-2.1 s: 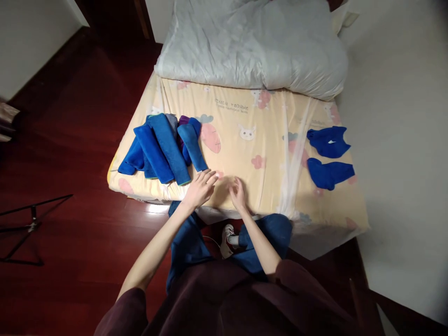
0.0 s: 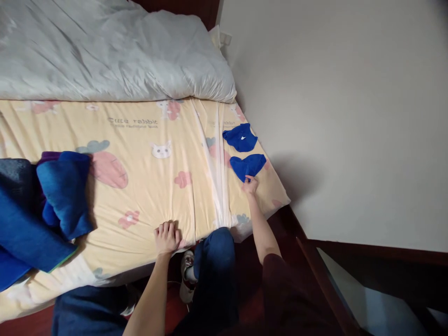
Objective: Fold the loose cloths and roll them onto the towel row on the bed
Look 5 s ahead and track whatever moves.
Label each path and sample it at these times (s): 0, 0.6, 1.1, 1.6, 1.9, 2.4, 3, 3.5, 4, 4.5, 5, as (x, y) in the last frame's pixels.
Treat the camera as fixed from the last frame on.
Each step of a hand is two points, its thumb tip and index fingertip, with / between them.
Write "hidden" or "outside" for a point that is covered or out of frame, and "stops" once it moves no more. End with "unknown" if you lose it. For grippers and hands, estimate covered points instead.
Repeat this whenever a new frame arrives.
blue microfiber towel: (247, 166) (213, 285) outside hidden outside hidden hidden hidden hidden hidden hidden
left hand: (177, 229)/(176, 225) (174, 239)/(175, 237) outside outside outside outside outside outside unknown
right hand: (245, 180)/(241, 179) (178, 295)/(172, 297) outside outside outside outside outside outside outside (235, 316)/(223, 315) (259, 286)/(250, 274)

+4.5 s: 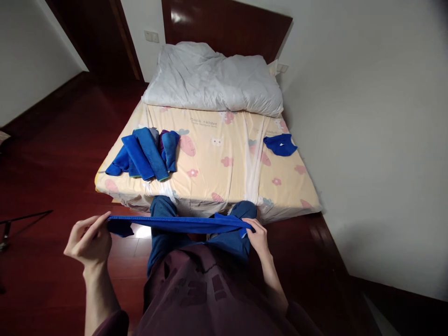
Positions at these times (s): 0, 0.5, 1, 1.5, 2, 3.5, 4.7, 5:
blue microfiber towel: (183, 225) (186, 223) (209, 188) (220, 206) (233, 186) (227, 177) (234, 179) (234, 179)
left hand: (102, 216)/(108, 213) (90, 228)/(101, 220) (128, 167)/(133, 163) (125, 187)/(127, 187) (173, 141)/(174, 142) (179, 190)/(182, 189) (194, 153)/(196, 152) (191, 150)/(189, 151)
right hand: (250, 225)/(242, 221) (269, 217)/(264, 213) (304, 194)/(300, 189) (325, 221)/(321, 219) (311, 178)/(309, 179) (275, 205)/(272, 203) (239, 181)/(245, 175) (239, 181)/(245, 176)

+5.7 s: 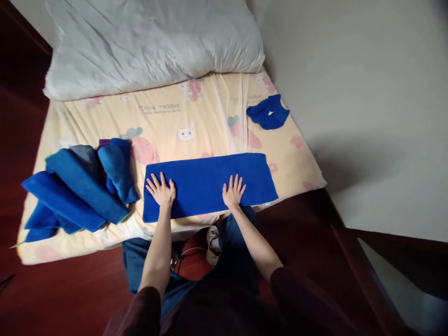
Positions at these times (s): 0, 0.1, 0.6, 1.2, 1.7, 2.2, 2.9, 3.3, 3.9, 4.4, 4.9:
left hand: (171, 180)/(160, 172) (171, 179)/(161, 171) (173, 179)/(162, 170) (172, 182)/(163, 173) (159, 205)/(151, 194) (159, 217)/(153, 205) (151, 260)/(139, 251) (150, 262)/(139, 251) (149, 263)/(138, 252) (154, 238)/(157, 232) (205, 161)/(206, 157)
right hand: (225, 185)/(231, 176) (225, 184)/(231, 174) (250, 156)/(258, 151) (249, 163)/(255, 154) (265, 184)/(268, 174) (259, 192)/(264, 183) (218, 232)/(217, 224) (217, 228)/(215, 219) (219, 219)/(218, 214) (216, 212)/(216, 212) (215, 210)/(214, 211)

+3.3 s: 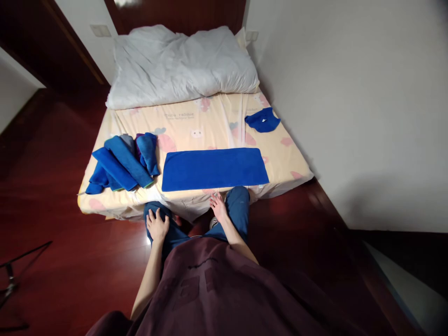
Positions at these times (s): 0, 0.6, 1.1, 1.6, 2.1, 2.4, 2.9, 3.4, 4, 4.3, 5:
blue microfiber towel: (215, 169) (215, 169) (215, 169) (215, 169) (212, 169) (213, 168) (214, 161) (200, 114) (187, 96) (190, 94) (194, 105)
left hand: (166, 216)/(158, 209) (165, 217)/(158, 209) (170, 197)/(172, 195) (210, 150)/(212, 149) (214, 151)/(213, 149) (214, 144)/(215, 142) (210, 125)/(212, 124) (140, 55)/(137, 53) (79, 20)/(75, 14) (80, 19)/(77, 14) (103, 34)/(91, 18)
right hand: (217, 197)/(216, 192) (219, 191)/(218, 188) (217, 186)/(217, 187) (217, 186)/(216, 189) (217, 187)/(216, 191) (218, 187)/(216, 191) (233, 177)/(230, 185) unknown

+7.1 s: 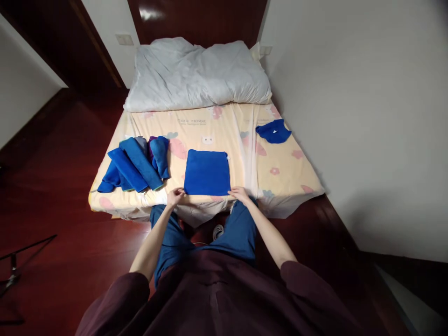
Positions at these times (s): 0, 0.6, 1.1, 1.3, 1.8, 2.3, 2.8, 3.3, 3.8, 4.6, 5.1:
left hand: (185, 190)/(183, 187) (183, 194)/(182, 195) (214, 200)/(215, 201) (231, 196)/(229, 197) (231, 197)/(231, 197) (234, 199)/(233, 199) (195, 187)/(191, 179) (186, 204)/(186, 195) (187, 198)/(193, 193) (184, 197)/(190, 194) (186, 195)/(187, 195)
right hand: (226, 190)/(231, 189) (228, 197)/(232, 198) (227, 176)/(230, 179) (225, 164)/(227, 167) (227, 157)/(227, 159) (227, 156)/(228, 155) (223, 165)/(226, 160) (228, 199)/(227, 190) (228, 199)/(225, 193) (235, 197)/(229, 193) (236, 195)/(231, 191)

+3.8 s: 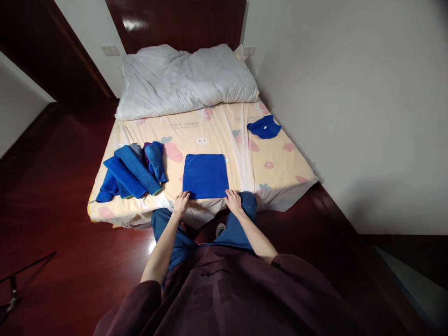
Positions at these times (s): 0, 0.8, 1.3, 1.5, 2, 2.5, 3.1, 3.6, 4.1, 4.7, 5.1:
blue microfiber towel: (206, 175) (207, 179) (207, 177) (207, 177) (207, 178) (207, 178) (207, 179) (206, 177) (206, 177) (207, 184) (207, 182)
right hand: (227, 197)/(223, 192) (234, 194)/(227, 191) (234, 192)/(228, 189) (233, 191)/(229, 189) (231, 189)/(230, 189) (232, 189)/(231, 190) (233, 189)/(230, 186) (227, 195)/(225, 186) (230, 192)/(224, 187) (235, 198)/(229, 192) (233, 193)/(231, 193)

